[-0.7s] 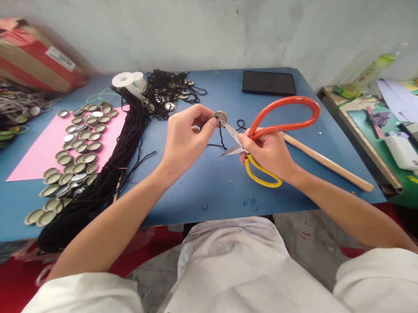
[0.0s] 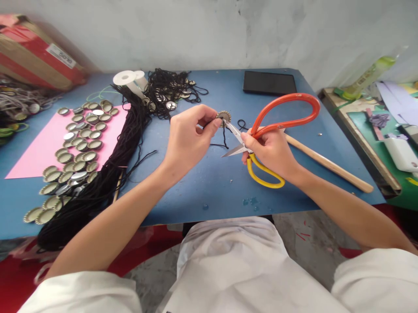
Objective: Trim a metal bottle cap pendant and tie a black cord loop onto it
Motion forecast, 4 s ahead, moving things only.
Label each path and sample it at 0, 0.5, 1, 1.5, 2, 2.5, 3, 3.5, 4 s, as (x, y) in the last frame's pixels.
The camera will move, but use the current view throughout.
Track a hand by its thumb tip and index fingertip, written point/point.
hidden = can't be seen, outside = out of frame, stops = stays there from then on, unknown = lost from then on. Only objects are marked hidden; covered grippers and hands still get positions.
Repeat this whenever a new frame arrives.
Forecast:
scissors with orange and yellow handles: (263, 139) (263, 139) (262, 139) (261, 140) (264, 146) (269, 121) (259, 143) (265, 148) (265, 148)
metal bottle cap pendant: (223, 117) (223, 118) (224, 119) (224, 122) (226, 125) (216, 116) (215, 114) (230, 128) (237, 131)
black cord: (225, 138) (224, 139) (224, 139) (226, 138) (232, 135) (231, 131) (230, 130) (237, 127) (239, 126)
left hand: (217, 122)/(218, 125) (215, 122)/(218, 125) (216, 123)/(218, 127) (216, 125)/(218, 133) (220, 130)/(220, 137) (208, 118)/(210, 125) (208, 118)/(210, 125) (224, 129)/(224, 136) (230, 138)/(235, 131)
right hand: (233, 136)/(246, 152) (232, 137)/(246, 153) (234, 137)/(246, 153) (235, 138)/(247, 157) (239, 144)/(249, 159) (252, 127)/(266, 138) (251, 144)/(268, 140) (242, 122)/(243, 149) (234, 132)/(242, 144)

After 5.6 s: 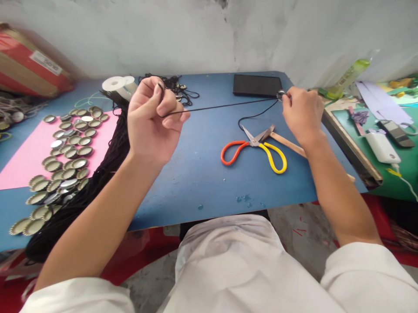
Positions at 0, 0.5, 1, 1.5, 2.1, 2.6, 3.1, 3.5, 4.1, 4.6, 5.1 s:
metal bottle cap pendant: (281, 96) (251, 102) (258, 95) (324, 58) (232, 134) stops
black cord: (229, 104) (249, 118) (244, 113) (260, 95) (228, 136) (228, 144) (234, 135) (234, 139) (229, 149) (229, 151) (232, 151)
left hand: (163, 82)/(164, 94) (220, 119)/(214, 108) (234, 139)/(234, 139) (215, 122)/(209, 127) (226, 134)/(220, 138) (231, 135)/(227, 144) (230, 145)/(230, 135) (232, 143)/(231, 127) (228, 139)/(234, 145) (234, 138)/(231, 138) (238, 139)/(232, 140)
right hand: (282, 94)/(284, 104) (258, 107)/(250, 107) (267, 100)/(257, 100) (329, 60)/(324, 74) (240, 124)/(238, 119) (229, 140)/(224, 135) (238, 122)/(243, 123) (234, 128)/(240, 127) (226, 140)/(230, 141) (233, 139)/(224, 142) (232, 138)/(226, 144)

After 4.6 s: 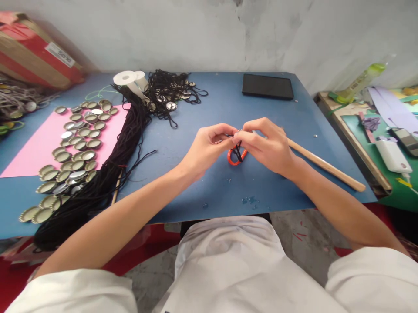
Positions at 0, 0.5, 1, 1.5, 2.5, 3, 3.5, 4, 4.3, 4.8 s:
black cord: (238, 151) (241, 152) (234, 144) (235, 152) (233, 157) (231, 156) (230, 156) (233, 154) stops
left hand: (244, 139)/(240, 138) (249, 140)/(241, 140) (238, 125)/(239, 132) (237, 144)/(244, 135) (235, 140)/(239, 145) (229, 138)/(236, 141) (229, 135)/(230, 143) (230, 136)/(234, 141) (233, 137)/(233, 141) (232, 139)/(234, 145)
right hand: (242, 139)/(233, 142) (243, 139)/(235, 144) (254, 112)/(248, 117) (237, 141)/(241, 152) (231, 139)/(234, 145) (231, 142)/(229, 146) (230, 141)/(233, 150) (234, 132)/(241, 152) (235, 132)/(244, 151) (238, 135)/(244, 151)

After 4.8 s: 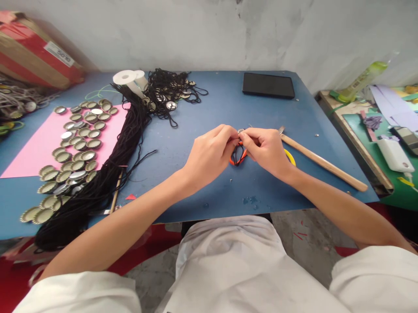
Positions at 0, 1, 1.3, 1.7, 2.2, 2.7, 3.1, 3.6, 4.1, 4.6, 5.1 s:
black cord: (236, 153) (239, 149) (241, 149) (240, 148) (239, 149) (241, 144) (244, 144) (240, 145) (240, 151) stops
left hand: (233, 139)/(234, 145) (240, 147)/(236, 151) (245, 149)/(237, 155) (246, 153)/(236, 156) (250, 147)/(236, 153) (252, 141)/(241, 144) (251, 145)/(244, 147) (246, 132)/(238, 137) (251, 139)/(241, 137) (245, 139)/(238, 134) (241, 137)/(236, 133)
right hand: (239, 135)/(245, 151) (247, 145)/(237, 147) (243, 147)/(236, 148) (243, 148)/(236, 149) (243, 147)/(237, 149) (244, 141)/(238, 141) (247, 137)/(242, 139) (245, 138)/(242, 140) (245, 138)/(243, 142) (243, 136)/(243, 141) (240, 138)/(241, 142)

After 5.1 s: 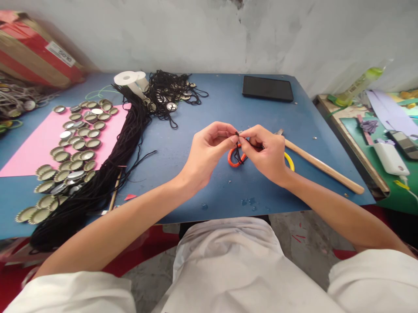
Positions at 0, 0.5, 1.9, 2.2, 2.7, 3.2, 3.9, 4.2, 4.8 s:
left hand: (241, 139)/(236, 135) (236, 140)/(235, 140) (231, 138)/(231, 141) (231, 138)/(234, 142) (236, 138)/(232, 143) (235, 136)/(231, 141) (234, 137)/(232, 142) stops
right hand: (239, 140)/(241, 144) (237, 134)/(240, 139) (235, 138)/(234, 145) (236, 139)/(235, 145) (238, 137)/(237, 146) (240, 139)/(236, 140) (239, 140)/(233, 140) (240, 141)/(234, 143) (240, 142)/(238, 144)

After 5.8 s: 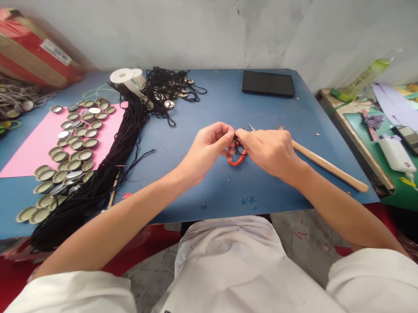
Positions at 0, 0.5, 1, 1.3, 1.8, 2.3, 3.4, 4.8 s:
left hand: (240, 132)/(233, 140) (231, 134)/(230, 140) (234, 135)/(232, 141) (235, 136)/(232, 142) (234, 135)/(232, 141) (232, 136)/(230, 142) (236, 134)/(227, 140) (236, 140)/(234, 144)
right hand: (242, 139)/(234, 137) (242, 140)/(236, 144) (242, 140)/(236, 142) (242, 140)/(236, 141) (242, 141)/(240, 148) (241, 141)/(240, 149) (242, 137)/(239, 144) (241, 137)/(240, 143)

